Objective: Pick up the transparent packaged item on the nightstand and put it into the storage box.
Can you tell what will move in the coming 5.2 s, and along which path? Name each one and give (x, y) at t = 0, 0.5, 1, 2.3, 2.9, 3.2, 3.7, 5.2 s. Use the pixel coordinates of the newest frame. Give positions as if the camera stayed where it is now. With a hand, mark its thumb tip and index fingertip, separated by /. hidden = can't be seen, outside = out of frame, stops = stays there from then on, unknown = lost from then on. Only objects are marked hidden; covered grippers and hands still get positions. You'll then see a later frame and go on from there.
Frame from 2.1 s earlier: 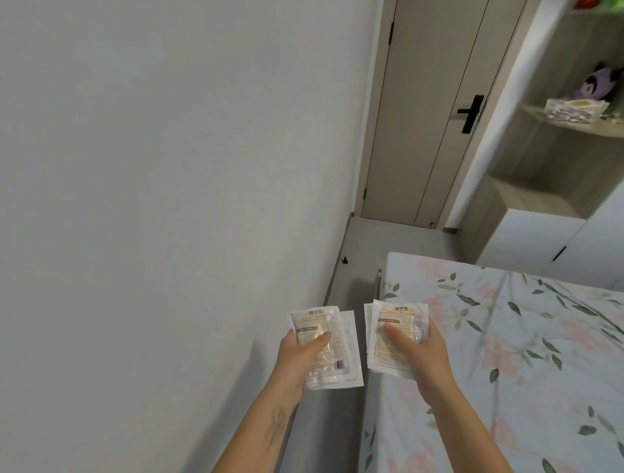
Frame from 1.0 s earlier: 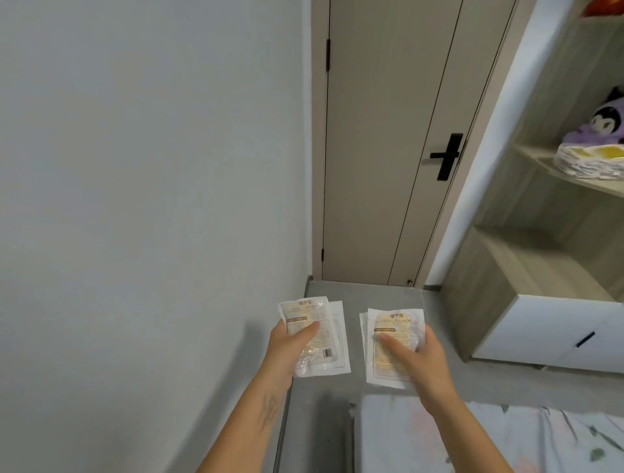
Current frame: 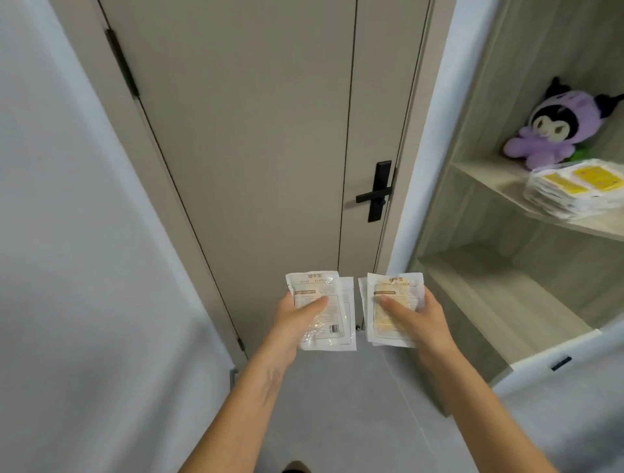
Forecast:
bunch of clear packets with barcode: (323, 311) (424, 209) (531, 164) (576, 166) (580, 162) (571, 154) (578, 166) (582, 170)
bunch of clear packets with beige contents: (393, 309) (469, 221) (598, 172) (618, 151) (623, 159) hidden hidden (620, 129)
left hand: (328, 300)/(324, 292) (430, 213)/(429, 211) (530, 171)/(531, 169) (570, 173)/(568, 170) (572, 171)/(577, 166) (563, 162)/(561, 156) (569, 174)/(550, 158) (558, 182)/(579, 170)
right hand: (379, 299)/(388, 289) (459, 225)/(472, 224) (588, 181)/(594, 177) (615, 162)/(621, 159) (613, 172)/(615, 176) (592, 177)/(590, 162) (600, 170)/(592, 148) (591, 182)/(582, 174)

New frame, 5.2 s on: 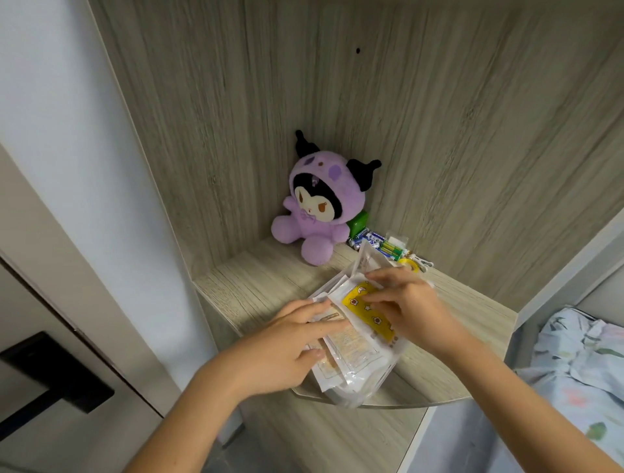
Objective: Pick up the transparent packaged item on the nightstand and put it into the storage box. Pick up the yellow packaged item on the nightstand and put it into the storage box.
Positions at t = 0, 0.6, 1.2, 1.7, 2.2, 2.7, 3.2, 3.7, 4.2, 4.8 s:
bunch of clear packets with beige contents: (375, 261) (375, 261) (377, 279) (387, 289) (387, 289) hidden hidden hidden hidden hidden
left hand: (324, 347)/(349, 312) (314, 354)/(347, 322) (341, 356)/(361, 298) (337, 290)/(339, 297) (527, 460)/(523, 454) unknown
right hand: (373, 308)/(360, 298) (371, 311)/(382, 256) (379, 294)/(382, 288) (428, 267)/(427, 279) outside unknown

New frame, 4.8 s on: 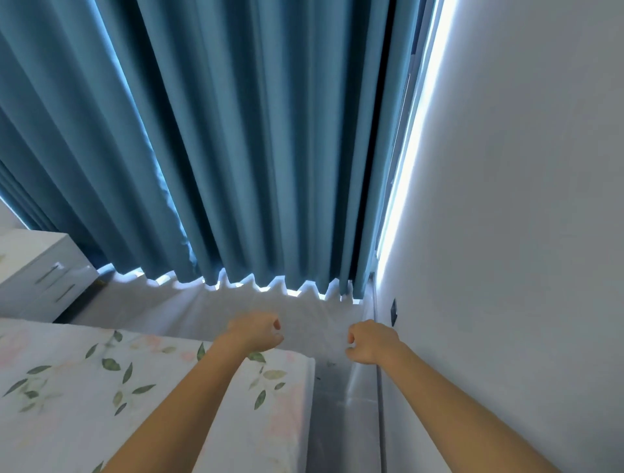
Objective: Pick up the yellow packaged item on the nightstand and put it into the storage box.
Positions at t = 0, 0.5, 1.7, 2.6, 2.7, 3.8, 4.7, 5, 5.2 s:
left hand: (280, 334)/(277, 327) (293, 231)/(288, 236) (151, 194)/(144, 199) outside outside outside outside outside outside
right hand: (350, 350)/(352, 344) (351, 242)/(351, 245) (173, 172)/(176, 175) (5, 191)/(7, 194) outside outside outside outside outside

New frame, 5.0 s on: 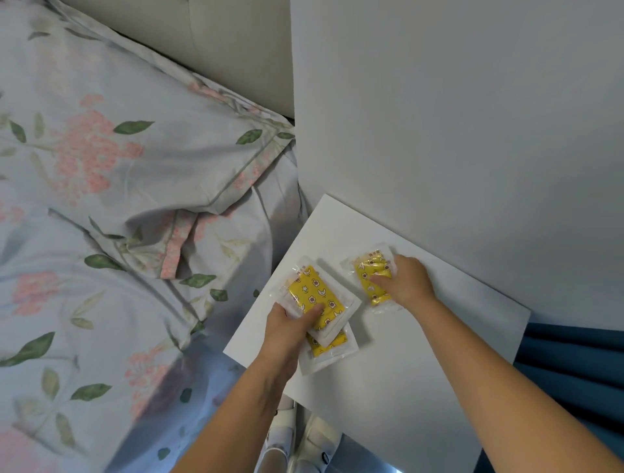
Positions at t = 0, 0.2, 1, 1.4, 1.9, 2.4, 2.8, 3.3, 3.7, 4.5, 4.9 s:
pair of yellow patterned packets: (318, 310) (315, 315) outside hidden hidden hidden hidden hidden hidden hidden hidden
left hand: (322, 308)/(314, 297) (319, 316)/(309, 301) outside unknown
right hand: (371, 276)/(386, 267) (374, 274)/(375, 273) unknown

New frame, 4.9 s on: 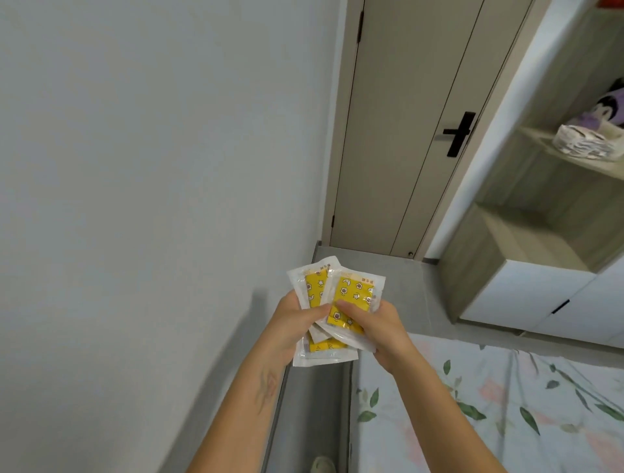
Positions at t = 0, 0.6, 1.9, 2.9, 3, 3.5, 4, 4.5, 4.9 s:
pair of yellow patterned packets: (318, 310) (390, 199) (562, 134) (589, 130) stops
single yellow patterned packet: (352, 305) (413, 194) (581, 132) (600, 124) stops
left hand: (332, 304)/(328, 291) (401, 195)/(399, 191) (569, 137)/(576, 133) (592, 129)/(599, 121) (594, 129)/(608, 117) (599, 129)/(603, 125) (588, 127)/(599, 124) (595, 131)/(609, 123) (607, 107)/(613, 114)
right hand: (338, 301)/(340, 294) (404, 193)/(404, 192) (574, 136)/(576, 137) (596, 127)/(600, 128) (595, 129)/(602, 127) (604, 131)/(604, 131) (601, 129)/(602, 131) (616, 129)/(616, 124) outside

